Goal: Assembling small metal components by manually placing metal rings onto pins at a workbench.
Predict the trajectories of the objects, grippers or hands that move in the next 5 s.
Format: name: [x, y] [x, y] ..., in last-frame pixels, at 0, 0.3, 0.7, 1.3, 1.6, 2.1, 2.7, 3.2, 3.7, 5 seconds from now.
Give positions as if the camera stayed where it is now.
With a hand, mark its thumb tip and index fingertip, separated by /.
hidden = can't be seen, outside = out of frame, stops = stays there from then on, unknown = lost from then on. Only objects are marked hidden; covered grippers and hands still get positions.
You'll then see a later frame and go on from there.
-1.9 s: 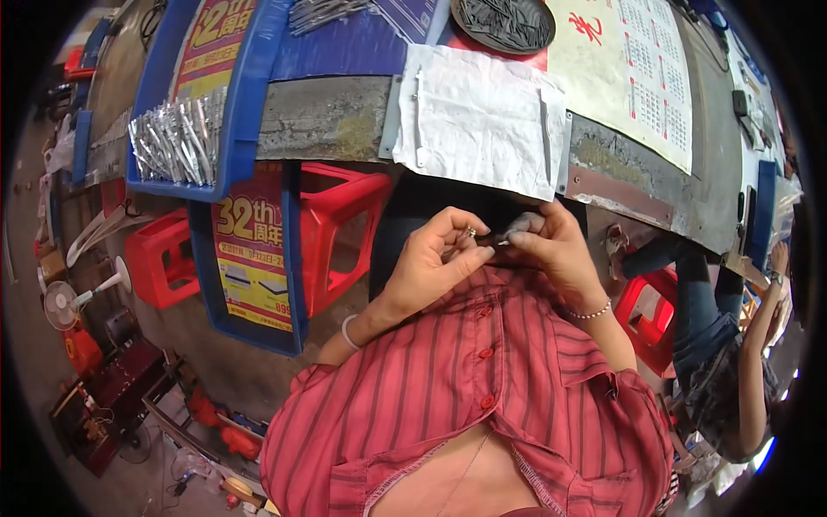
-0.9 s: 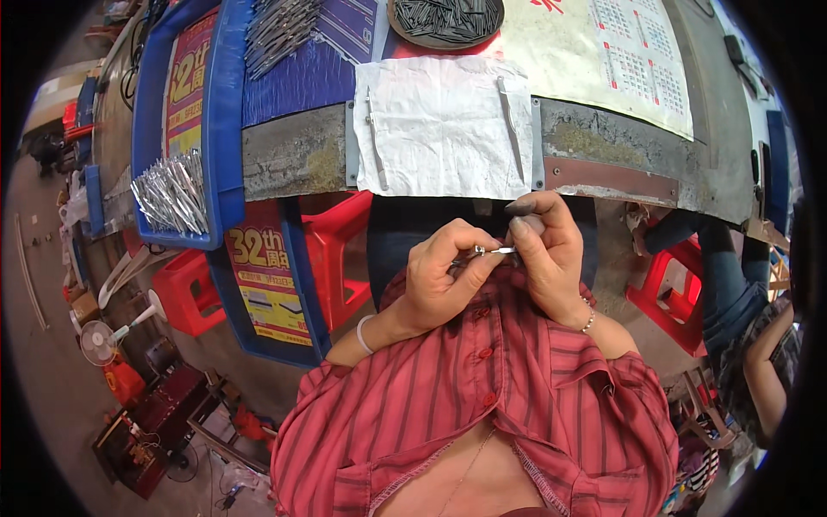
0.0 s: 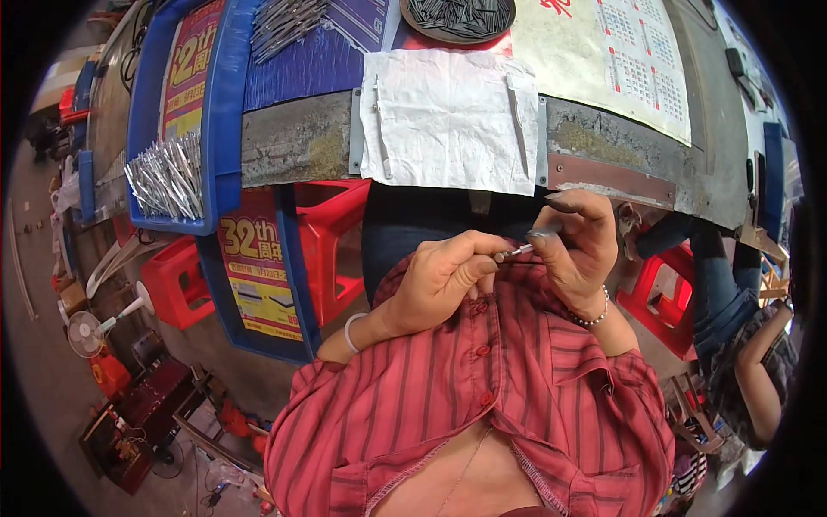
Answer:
slim silver metal component: [508, 255] [507, 258] [506, 268] [510, 259] [505, 270] [495, 231] [480, 187] [406, 186] [348, 181] [352, 162]
left hand: [493, 260]/[503, 249] [493, 261]/[506, 255] [492, 268]/[505, 264] [504, 268]/[502, 258] [500, 275]/[498, 271] [482, 249]/[491, 232] [474, 211]/[478, 184] [404, 211]/[403, 185] [342, 195]/[343, 178] [351, 169]/[350, 153]
right hand: [528, 239]/[556, 197] [526, 244]/[554, 203] [516, 271]/[508, 244] [529, 241]/[535, 244] [502, 255]/[523, 259] [593, 207]/[526, 231] [518, 201]/[512, 192] [494, 203]/[517, 170] [475, 206]/[473, 194] [531, 84]/[542, 57]

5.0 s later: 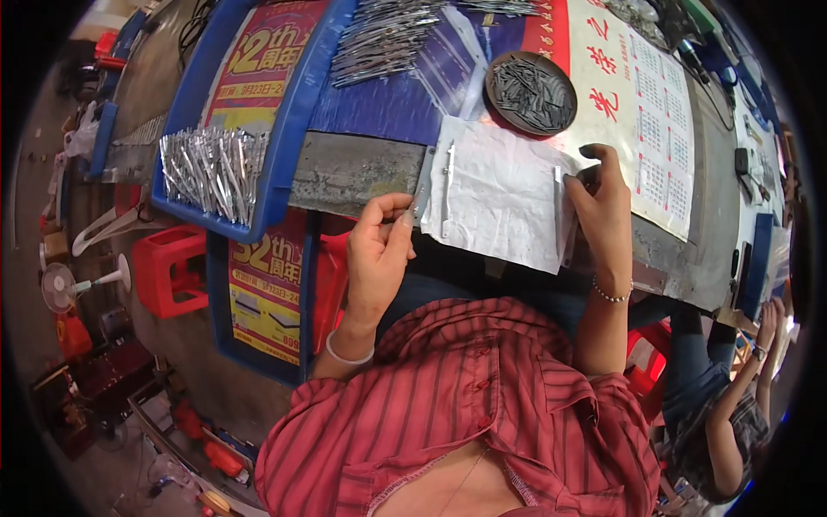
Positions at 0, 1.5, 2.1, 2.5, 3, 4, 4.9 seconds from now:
slim silver metal component: [411, 211] [425, 189] [415, 191] [422, 188] [444, 268] [475, 277] [426, 186]
left hand: [409, 217]/[410, 201] [414, 211]/[420, 198] [404, 213]/[409, 200] [413, 204]/[413, 192] [450, 273]/[448, 256] [449, 281]/[454, 275] [413, 209]/[418, 193]
right hand: [575, 178]/[588, 156] [595, 233]/[601, 223] [586, 236]/[592, 228] [590, 242]/[599, 235] [528, 235]/[510, 239] [502, 250]/[497, 280] [503, 332]/[500, 303]

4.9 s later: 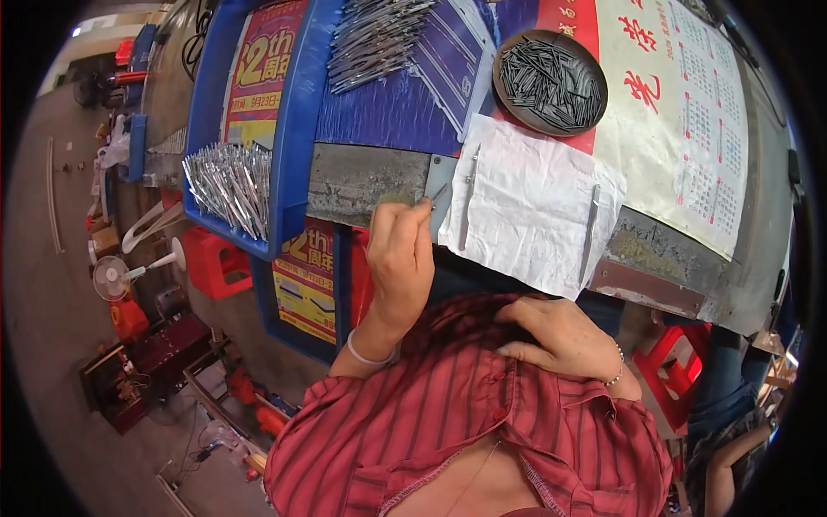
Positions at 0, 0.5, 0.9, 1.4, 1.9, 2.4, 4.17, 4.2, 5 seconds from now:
slim silver metal component: [435, 196] [444, 186] [431, 198] [432, 189] [446, 215] [460, 204] [527, 280] [530, 279] [533, 285]
left hand: [423, 220]/[426, 205] [433, 203]/[440, 191] [424, 223]/[428, 208] [423, 213]/[429, 199] [440, 234]/[431, 224] [459, 224]/[436, 226] [511, 309]/[521, 278] [512, 311]/[522, 279] [517, 317]/[519, 281]
right hand: [508, 351]/[510, 319] [509, 372]/[503, 340] [521, 368]/[515, 338] [525, 376]/[519, 349] [612, 256]/[623, 238] [606, 244]/[615, 231] [518, 291]/[545, 294] stops

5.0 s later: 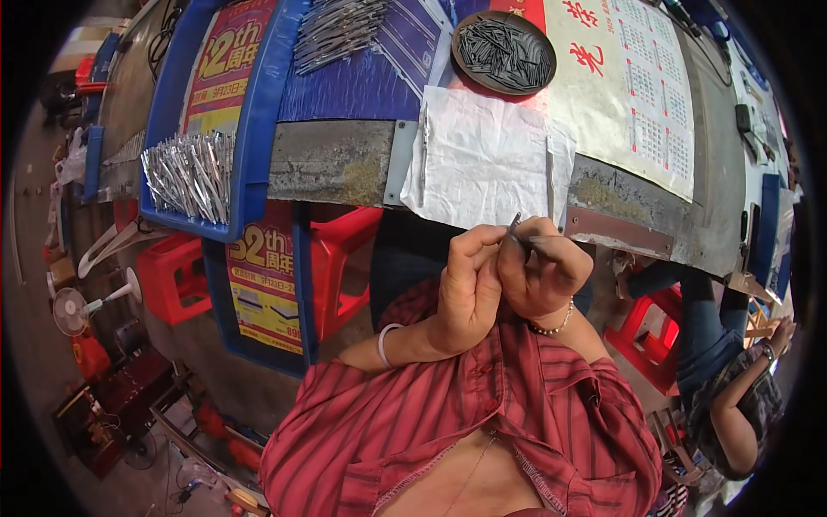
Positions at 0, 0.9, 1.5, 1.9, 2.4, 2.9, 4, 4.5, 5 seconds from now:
slim silver metal component: [510, 229] [504, 230] [495, 234] [497, 229] [495, 222] [501, 238] [489, 253] [479, 267] [449, 254]
left hand: [498, 266]/[494, 227] [491, 266]/[486, 231] [489, 264]/[484, 231] [482, 268]/[478, 233] [482, 251]/[481, 222] [480, 271]/[472, 243] [473, 287]/[467, 259] [464, 297]/[461, 274] [430, 253]/[472, 251]
right hand: [499, 240]/[529, 236] [492, 239]/[518, 239] [505, 245]/[539, 211] [484, 242]/[507, 242] [504, 222]/[510, 205] [488, 251]/[506, 237] [483, 265]/[495, 259] [478, 275]/[486, 272] [599, 182]/[550, 179]

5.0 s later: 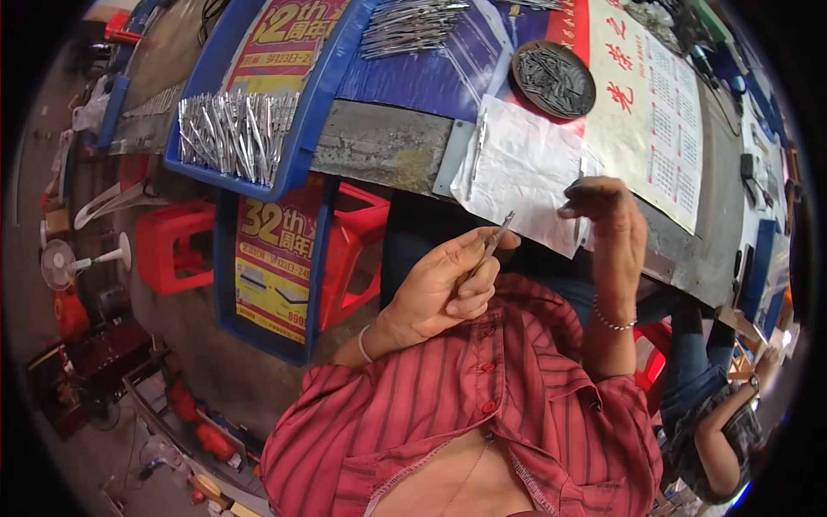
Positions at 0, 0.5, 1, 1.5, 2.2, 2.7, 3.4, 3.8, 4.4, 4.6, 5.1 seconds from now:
slim silver metal component: [492, 243] [499, 190] [495, 186] [491, 201] [536, 230] [539, 234] [530, 242] [537, 248] [536, 241] [533, 236] [532, 232]
small dark metal pin: hidden hidden hidden [572, 64] [557, 221] [560, 224] hidden hidden hidden hidden hidden
left hand: [476, 240]/[513, 242] [494, 205]/[509, 191] [492, 203]/[499, 186] [487, 211]/[498, 206] [530, 242]/[534, 229] [526, 247]/[531, 235] [519, 249]/[524, 230] [528, 248]/[539, 269] [524, 246]/[536, 260] [522, 251]/[518, 239] [516, 245]/[518, 229]
right hand: [625, 194]/[582, 190] [562, 75]/[560, 56] [554, 75]/[555, 63] [582, 62]/[577, 72] [574, 218]/[569, 207] [571, 210]/[568, 212] [548, 240]/[552, 236] [557, 227]/[556, 228] [555, 218]/[550, 224] stops

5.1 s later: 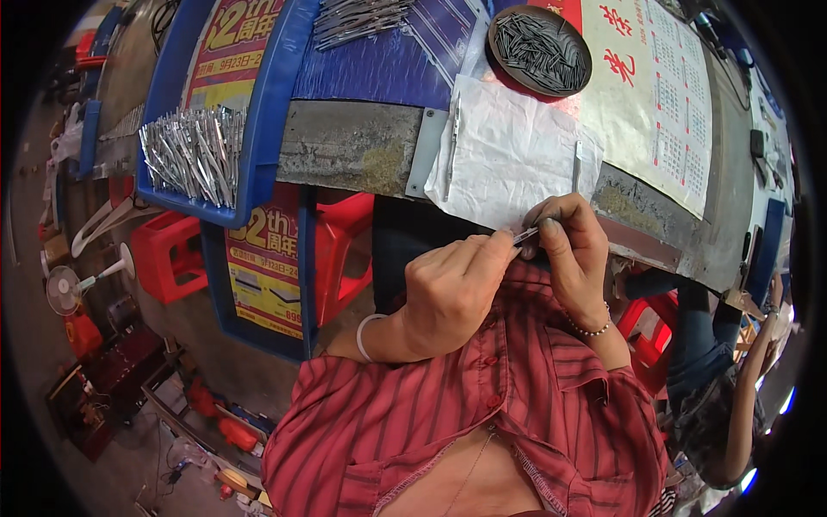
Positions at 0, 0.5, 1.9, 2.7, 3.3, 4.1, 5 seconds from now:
slim silver metal component: [522, 237] [526, 232] [575, 212] [582, 209] outside hidden hidden
left hand: [504, 250]/[506, 235] [505, 249]/[509, 232] [545, 226]/[564, 206] [552, 222]/[567, 205] outside [329, 54]/[328, 40] [233, 45]/[241, 37]
right hand: [545, 222]/[541, 221] [547, 216]/[542, 219] [596, 206]/[587, 207] [604, 208]/[594, 203] [619, 235]/[627, 232] [632, 227]/[631, 221] [645, 211]/[644, 212]

